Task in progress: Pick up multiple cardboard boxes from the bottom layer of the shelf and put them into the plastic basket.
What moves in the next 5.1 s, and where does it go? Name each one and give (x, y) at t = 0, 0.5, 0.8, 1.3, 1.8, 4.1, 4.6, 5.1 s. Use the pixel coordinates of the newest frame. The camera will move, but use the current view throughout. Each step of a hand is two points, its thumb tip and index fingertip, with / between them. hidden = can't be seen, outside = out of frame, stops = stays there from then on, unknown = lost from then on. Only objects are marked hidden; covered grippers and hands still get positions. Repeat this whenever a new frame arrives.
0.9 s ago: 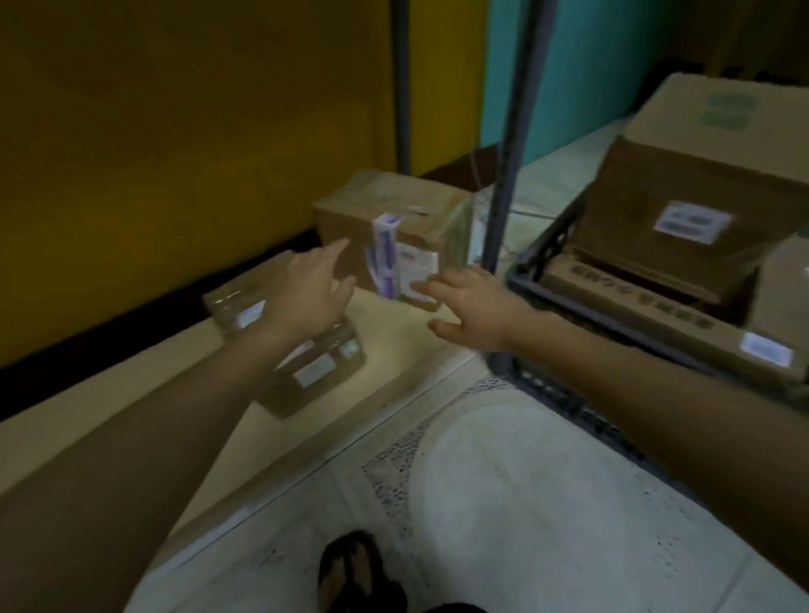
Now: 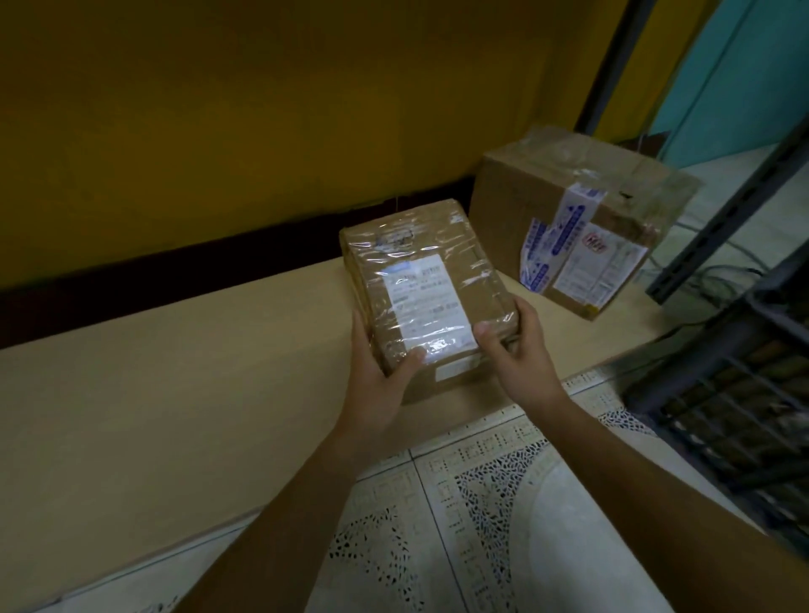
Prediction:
cardboard box with purple-and-white tape: (575, 221) (575, 221) (575, 221) (567, 238) (621, 282) (798, 392) outside hidden
left hand: (421, 350)/(367, 303) (458, 306)/(482, 264) (487, 309)/(487, 276) (583, 247)/(553, 186) (690, 155)/(625, 175) outside/(778, 285) outside unknown
right hand: (473, 325)/(499, 291) (540, 248)/(560, 205) (600, 288)/(622, 222) (607, 241)/(650, 188) (686, 346)/(710, 295) unknown

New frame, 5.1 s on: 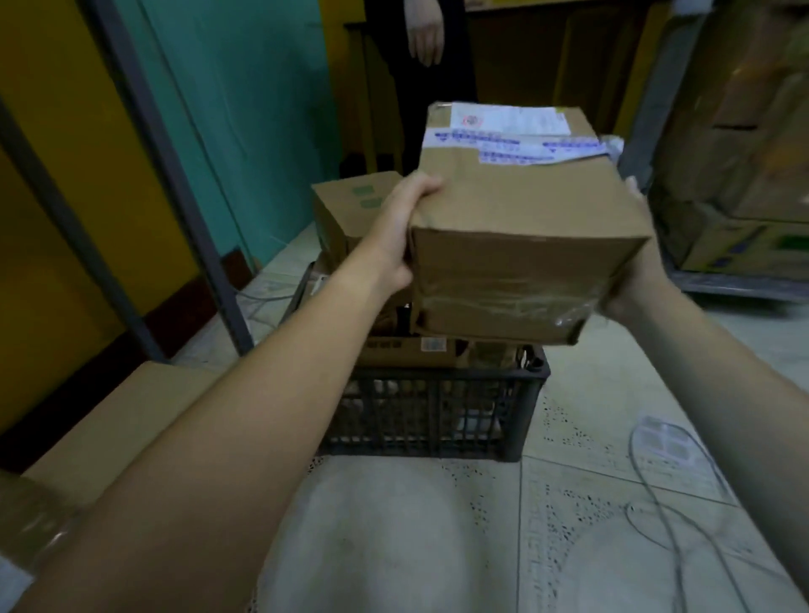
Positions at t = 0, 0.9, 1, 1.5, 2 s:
cardboard box with purple-and-white tape: (521, 221) (524, 296) (528, 296) (514, 290) (465, 273)
cardboard box with green logo: (356, 221) (387, 241) (380, 240) (348, 262) (343, 267)
left hand: (445, 181)/(463, 188) (371, 261)/(381, 221) (357, 259)/(367, 230) (292, 257)/(291, 256) (321, 274)/(306, 249)
right hand: (627, 183)/(560, 190) (569, 273)/(571, 278) (570, 273)/(572, 279) (559, 265)/(563, 272) (497, 291)/(479, 249)

